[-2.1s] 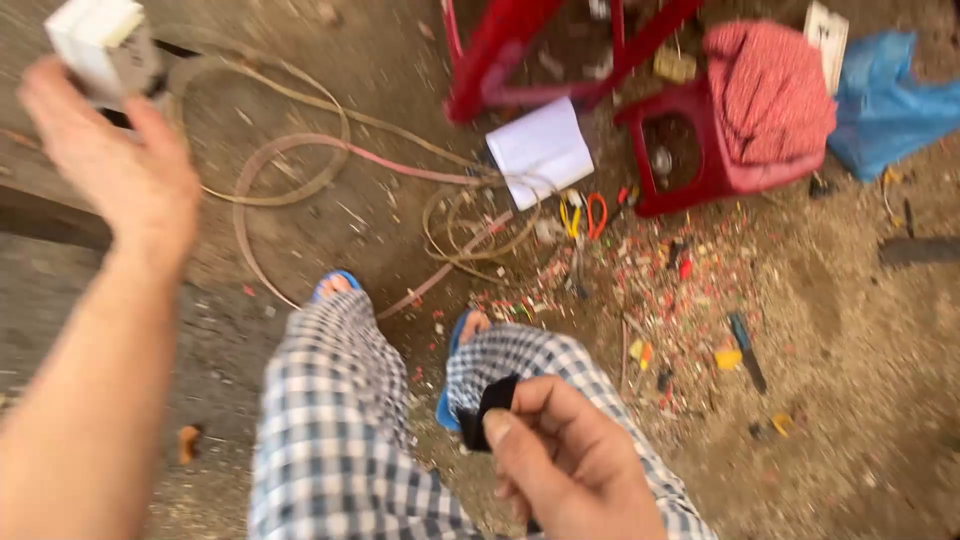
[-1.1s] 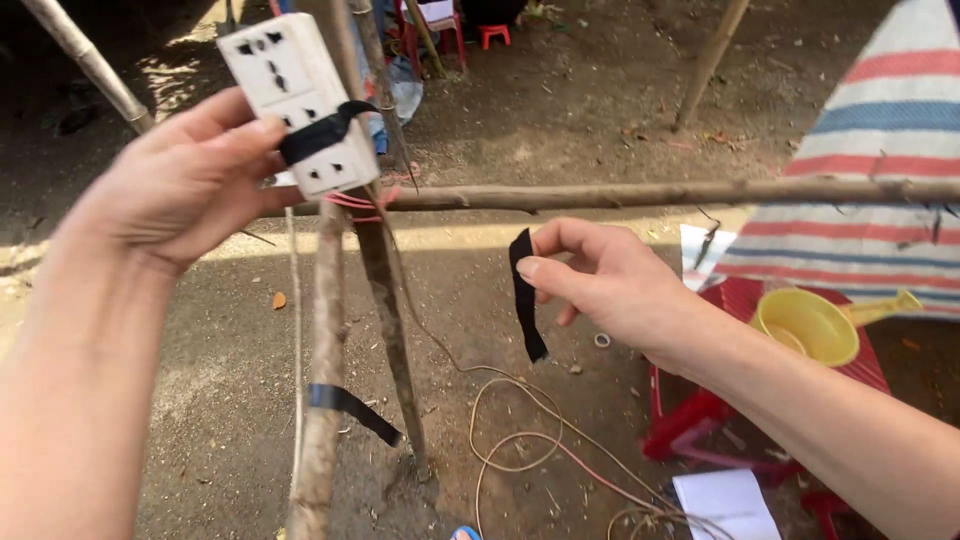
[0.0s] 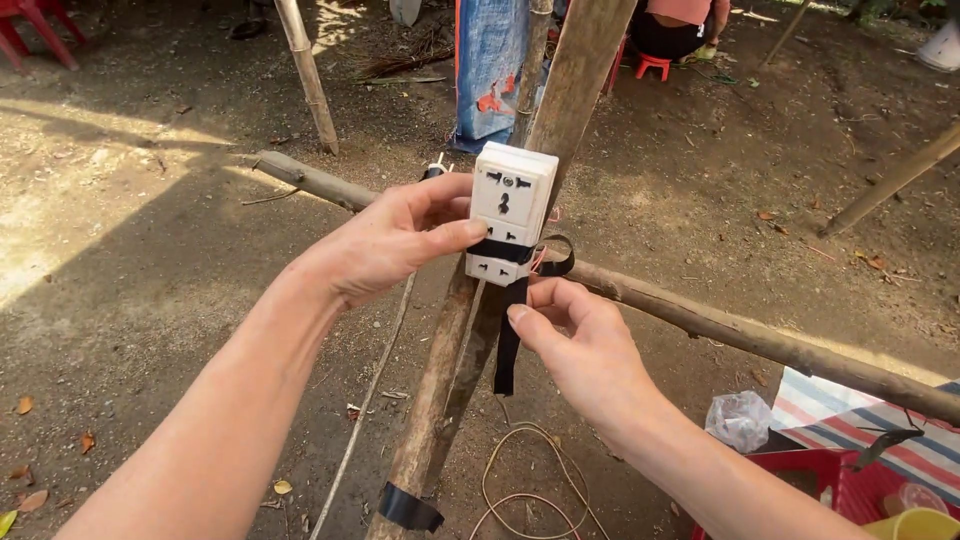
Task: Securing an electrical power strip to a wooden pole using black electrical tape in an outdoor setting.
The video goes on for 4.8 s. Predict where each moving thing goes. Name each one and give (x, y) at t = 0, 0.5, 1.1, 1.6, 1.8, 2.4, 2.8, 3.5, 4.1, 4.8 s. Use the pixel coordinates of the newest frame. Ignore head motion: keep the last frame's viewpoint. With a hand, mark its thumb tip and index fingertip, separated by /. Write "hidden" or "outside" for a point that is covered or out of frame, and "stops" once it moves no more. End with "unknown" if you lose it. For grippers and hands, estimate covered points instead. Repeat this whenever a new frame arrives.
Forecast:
black tape strip: (509, 337) (534, 343) (537, 300) (553, 272) (575, 260) (618, 249) (602, 274) (604, 302) (662, 241) (618, 182)
black tape strip: (506, 252) (514, 250) (513, 252) (519, 254) (523, 254) (526, 253) (524, 253) (522, 255) (522, 260) (517, 262)
right hand: (522, 318)/(516, 316) (559, 301)/(561, 300) (561, 278)/(565, 276) (569, 245)/(571, 244) (597, 231)/(595, 227) (618, 235)/(619, 225) (604, 247)/(608, 245) (548, 303)/(569, 266) (612, 247)/(609, 246) (595, 217)/(588, 209)

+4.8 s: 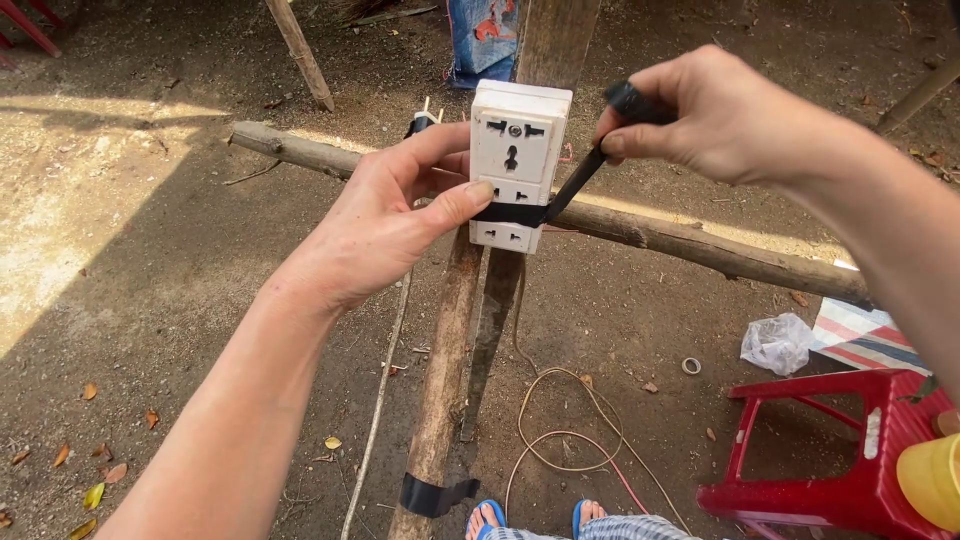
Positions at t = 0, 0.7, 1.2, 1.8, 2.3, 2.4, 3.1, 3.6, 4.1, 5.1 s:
white power strip: (516, 168) (516, 165) (516, 163) (515, 159) (518, 158) (517, 159) (517, 163) (519, 162) (518, 164) (494, 163)
black tape strip: (633, 105) (580, 125) (583, 120) (583, 150) (580, 151) (579, 148) (578, 150) (626, 174) (642, 217) (561, 224)
black tape strip: (522, 214) (515, 214) (516, 212) (518, 212) (521, 211) (519, 211) (520, 210) (519, 210) (520, 211) (479, 208)
left hand: (485, 193)/(501, 136) (486, 190)/(501, 138) (485, 191)/(494, 132) (485, 189)/(494, 130) (490, 187)/(500, 130) (488, 187)/(501, 131) (487, 187)/(500, 131) (488, 189)/(505, 135) (488, 190)/(495, 131) (450, 197)/(437, 164)
right hand: (607, 152)/(599, 143) (551, 147)/(551, 150) (558, 146)/(553, 129) (549, 167)/(533, 158) (540, 167)/(533, 167) (541, 169)/(524, 166) (558, 173)/(535, 137) (602, 189)/(597, 180) (636, 172)/(598, 186) (537, 195)/(507, 201)

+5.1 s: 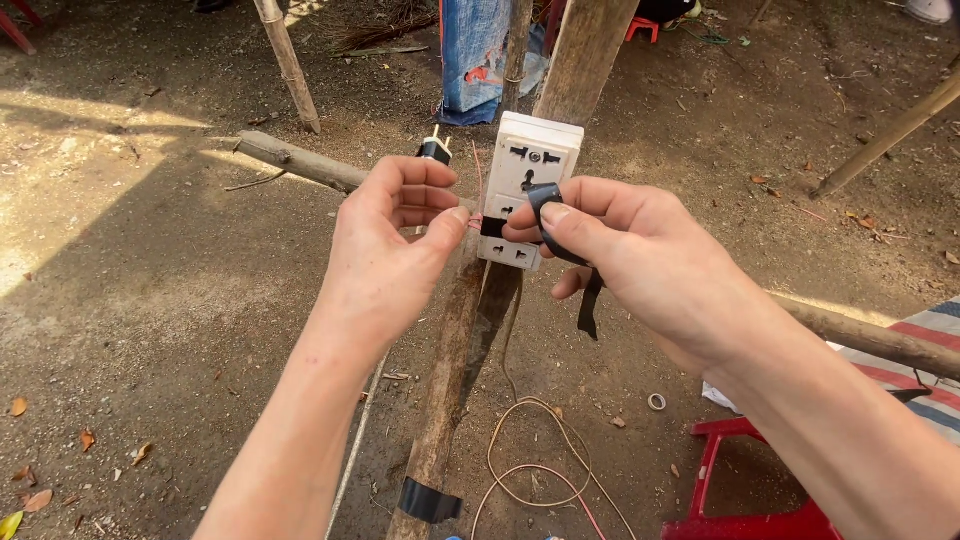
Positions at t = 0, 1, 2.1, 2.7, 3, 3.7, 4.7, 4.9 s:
black tape strip: (562, 245) (534, 240) (449, 221) (467, 203) (463, 211) (520, 216) (441, 197) (440, 197)
left hand: (462, 214)/(452, 183) (528, 260)/(514, 245) (417, 234)/(482, 183) (389, 246)/(407, 210) (403, 247)/(405, 226) (511, 254)/(498, 226) (407, 173)/(416, 172) (414, 175)/(420, 175)
right hand: (544, 217)/(514, 222) (550, 182)/(510, 186) (501, 231)/(487, 204) (519, 197)/(503, 200) (521, 189)/(508, 198) (530, 189)/(515, 196) (512, 230)/(496, 232) (510, 229)/(494, 230)

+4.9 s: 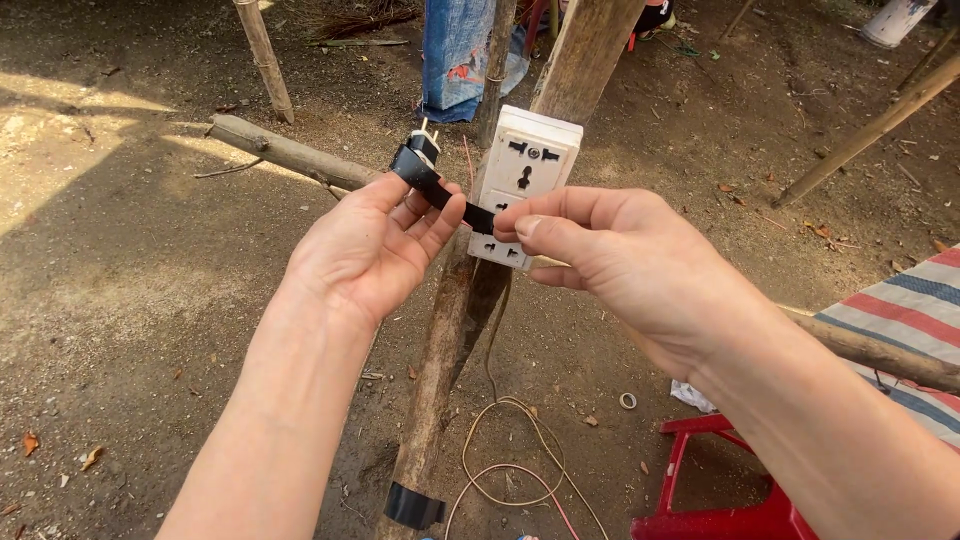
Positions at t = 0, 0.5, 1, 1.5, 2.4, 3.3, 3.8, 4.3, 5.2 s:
white power strip: (523, 185) (523, 185) (523, 185) (523, 185) (523, 185) (523, 185) (523, 185) (523, 185) (510, 166)
black tape strip: (441, 193) (437, 197) (436, 204) (437, 208) (443, 166) (478, 227) stops
left hand: (410, 171)/(417, 171) (407, 175)/(415, 174) (414, 180)/(413, 186) (409, 187)/(417, 188) (437, 146)/(433, 151) (397, 163)/(407, 142) (468, 233)/(473, 216) (473, 233)/(472, 212) (472, 229)/(475, 199)
right hand: (517, 228)/(498, 230) (511, 243)/(486, 251) (506, 272)/(473, 232) (502, 280)/(481, 232) (495, 291)/(484, 227) (496, 291)/(484, 230) (503, 292)/(481, 233) (509, 277)/(485, 238) (503, 142)/(490, 160)

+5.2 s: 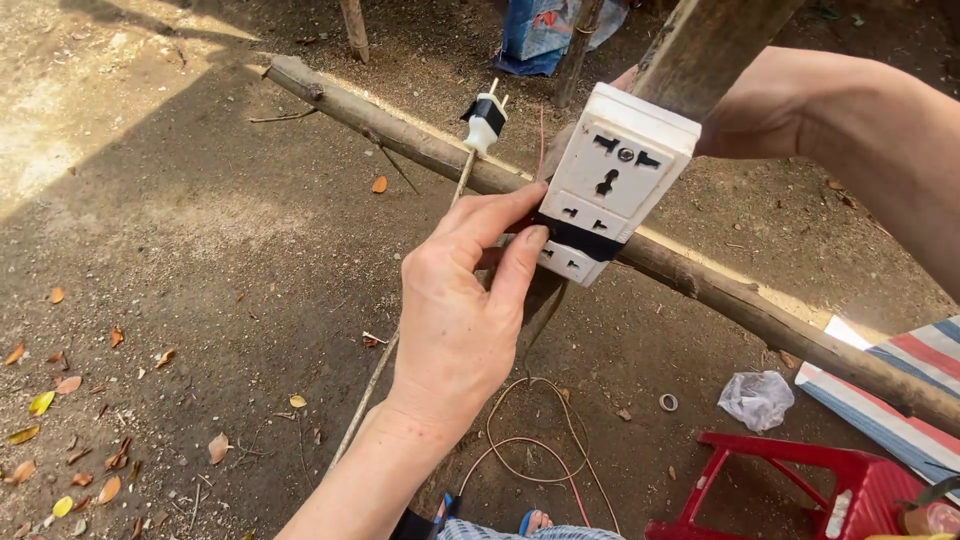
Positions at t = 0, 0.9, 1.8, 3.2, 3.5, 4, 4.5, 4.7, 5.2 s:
white power strip: (610, 186) (604, 182) (606, 189) (611, 191) (613, 193) (616, 199) (626, 200) stops
black tape strip: (543, 222) (561, 159) (569, 152) (575, 147) (550, 230) (548, 235) (546, 227) (640, 180) (642, 175)
right hand: (592, 118)/(571, 137) (650, 96)/(623, 100) (612, 100)/(593, 112) (602, 129)/(591, 121) (619, 156)/(598, 131) (650, 191)/(631, 179) (647, 193)/(644, 194) (657, 200)/(652, 190) (654, 181)/(643, 167)

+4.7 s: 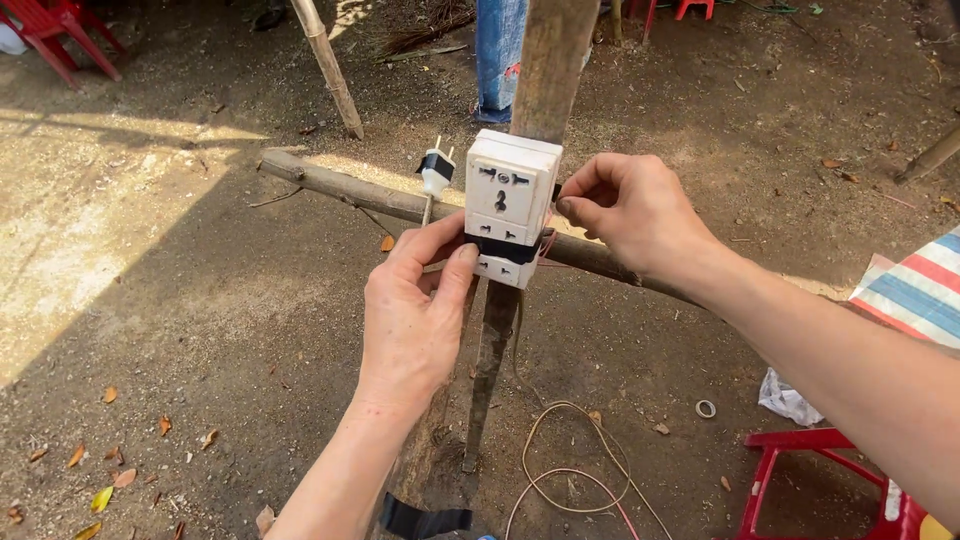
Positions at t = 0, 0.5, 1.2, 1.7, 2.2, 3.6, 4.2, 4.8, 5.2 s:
black tape strip: (555, 192) (555, 188) (553, 191) (476, 239) stops
left hand: (467, 247)/(470, 216) (469, 246)/(470, 214) (469, 247)/(470, 213) (468, 247)/(468, 214) (468, 247)/(470, 215) (482, 244)/(480, 192) (470, 247)/(477, 203) (427, 168)/(532, 174) (443, 151)/(514, 144)
right hand: (573, 206)/(568, 198) (564, 191)/(554, 182) (566, 196)/(554, 191) (559, 243)/(537, 200) (533, 255)/(527, 175) (492, 261)/(531, 165) (494, 252)/(523, 175) (483, 247)/(510, 166) (475, 256)/(520, 162)

